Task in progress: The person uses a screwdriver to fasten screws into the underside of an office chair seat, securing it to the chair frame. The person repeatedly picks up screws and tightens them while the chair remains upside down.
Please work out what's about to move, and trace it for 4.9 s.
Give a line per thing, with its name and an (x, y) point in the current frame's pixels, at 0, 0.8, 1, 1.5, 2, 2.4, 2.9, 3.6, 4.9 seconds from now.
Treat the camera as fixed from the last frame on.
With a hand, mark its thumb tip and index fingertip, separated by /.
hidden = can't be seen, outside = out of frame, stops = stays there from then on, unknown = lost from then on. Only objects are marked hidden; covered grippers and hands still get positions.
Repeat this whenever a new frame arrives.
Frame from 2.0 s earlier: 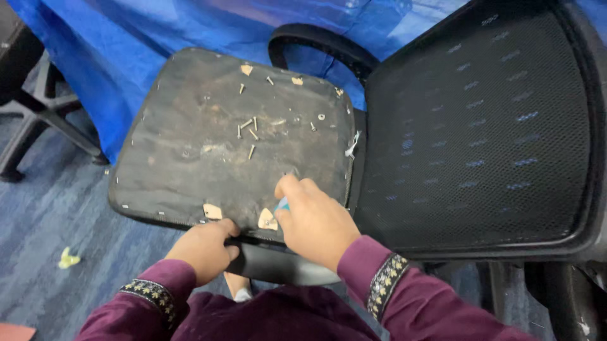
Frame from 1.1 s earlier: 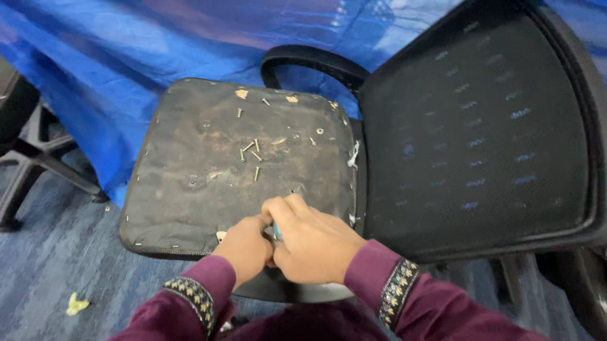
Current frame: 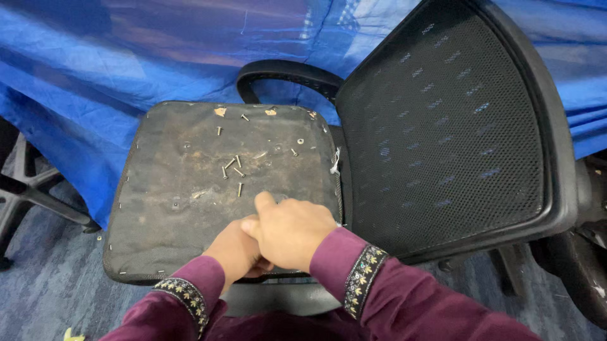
left hand: (276, 239)/(278, 238) (280, 246)/(274, 216) (271, 243)/(268, 222) (273, 243)/(270, 216) (276, 237)/(279, 212) (272, 239)/(281, 212) (266, 237)/(275, 212) (271, 239)/(280, 221) (273, 238)/(282, 217)
right hand: (254, 226)/(274, 215) (267, 244)/(264, 222) (261, 230)/(270, 215) (265, 223)/(263, 215) (264, 219)/(266, 214) (263, 220)/(266, 213) (270, 230)/(268, 214) (266, 224)/(274, 211) (266, 234)/(262, 214)

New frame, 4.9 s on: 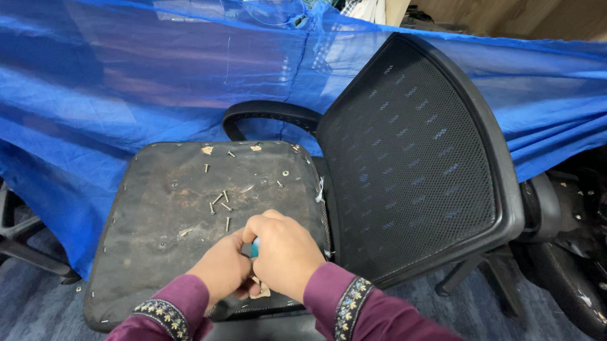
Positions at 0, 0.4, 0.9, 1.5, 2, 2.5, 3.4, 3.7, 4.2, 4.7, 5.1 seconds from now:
screwdriver with blue and teal handle: (254, 249) (253, 250) (254, 258) (257, 243) (258, 242) (260, 243) (265, 241) (266, 240) (264, 242) (265, 243) (268, 243)
left hand: (263, 264)/(270, 243) (263, 271)/(268, 238) (266, 274)/(268, 262) (261, 272)/(259, 248) (265, 267)/(263, 244) (264, 265)/(263, 241) (259, 263)/(262, 236) (259, 262)/(264, 236) (260, 260)/(262, 238) (262, 260)/(264, 236) (268, 261)/(268, 241)
right hand: (254, 259)/(247, 240) (255, 250)/(251, 241) (261, 265)/(250, 255) (254, 251)/(255, 236) (255, 249)/(260, 235) (259, 251)/(259, 238) (263, 250)/(264, 236) (264, 248)/(266, 237) (266, 251)/(270, 218) (268, 253)/(270, 219) (271, 254)/(272, 224)

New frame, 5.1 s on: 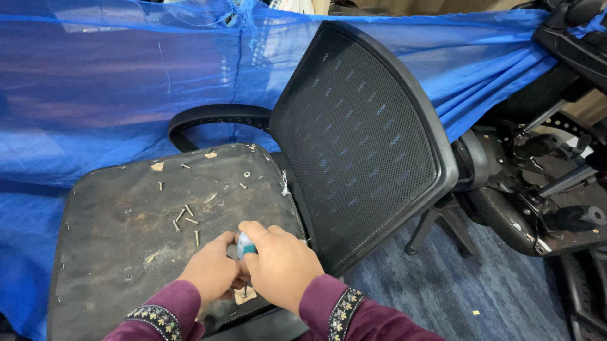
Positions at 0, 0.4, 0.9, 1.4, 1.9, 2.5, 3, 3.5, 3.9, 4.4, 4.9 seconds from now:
left hand: (248, 266)/(244, 246) (252, 265)/(245, 242) (246, 267)/(246, 238) (250, 267)/(245, 240) (241, 274)/(251, 247) (248, 272)/(255, 248) (250, 272)/(254, 243) (253, 277)/(257, 252) (253, 276)/(256, 246) (251, 267)/(255, 250) (244, 268)/(243, 240)
right hand: (251, 258)/(247, 228) (251, 255)/(246, 226) (252, 254)/(248, 225) (247, 255)/(247, 227) (240, 261)/(243, 244) (241, 258)/(245, 240) (247, 254)/(244, 244) (247, 261)/(238, 246) (244, 249)/(239, 238) (240, 247)/(235, 239) (240, 252)/(242, 235)

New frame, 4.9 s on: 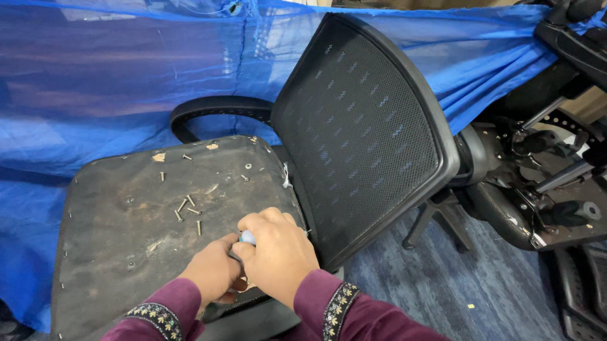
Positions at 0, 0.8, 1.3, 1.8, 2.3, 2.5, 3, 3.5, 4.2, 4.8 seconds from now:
screwdriver with blue and teal handle: (247, 240) (242, 243) (244, 240) (242, 244) (238, 246) (241, 241) (241, 239) (246, 240) (232, 251) (236, 242)
left hand: (246, 264)/(244, 237) (251, 259)/(253, 243) (246, 267)/(250, 242) (245, 265)/(246, 236) (247, 267)/(246, 241) (243, 266)/(248, 240) (243, 266)/(250, 242) (244, 268)/(245, 237) (249, 271)/(250, 261) (246, 264)/(249, 249)
right hand: (242, 248)/(244, 231) (235, 251)/(236, 234) (241, 245)/(239, 232) (242, 247)/(235, 239) (239, 247)/(228, 242) (235, 248)/(235, 239) (238, 243)/(238, 231) (240, 244)/(242, 237) (233, 254)/(222, 246) (232, 251)/(235, 234)

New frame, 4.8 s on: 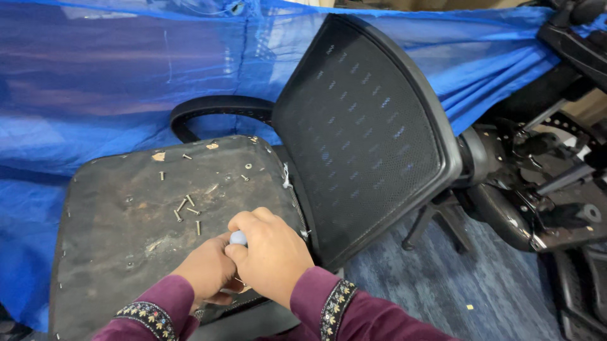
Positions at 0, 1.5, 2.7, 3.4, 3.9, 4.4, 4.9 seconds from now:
left hand: (248, 263)/(251, 247) (249, 273)/(255, 258) (242, 263)/(241, 238) (245, 272)/(247, 247) (245, 266)/(241, 238) (243, 258)/(244, 240) (248, 259)/(252, 248)
right hand: (234, 249)/(237, 233) (245, 250)/(229, 244) (233, 252)/(246, 239) (233, 269)/(236, 245) (239, 260)/(233, 245) (237, 244)/(232, 240) (243, 241)/(236, 238)

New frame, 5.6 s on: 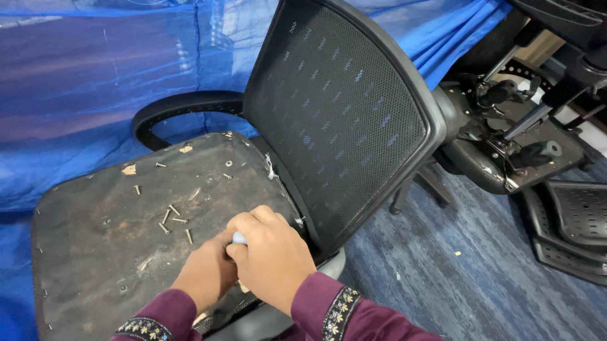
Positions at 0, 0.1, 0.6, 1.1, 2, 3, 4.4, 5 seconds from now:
left hand: (244, 259)/(241, 241) (241, 256)/(241, 239) (245, 255)/(241, 245) (246, 255)/(244, 243) (241, 250)/(236, 228) (244, 251)/(236, 238) (240, 257)/(231, 246) (238, 257)/(231, 253)

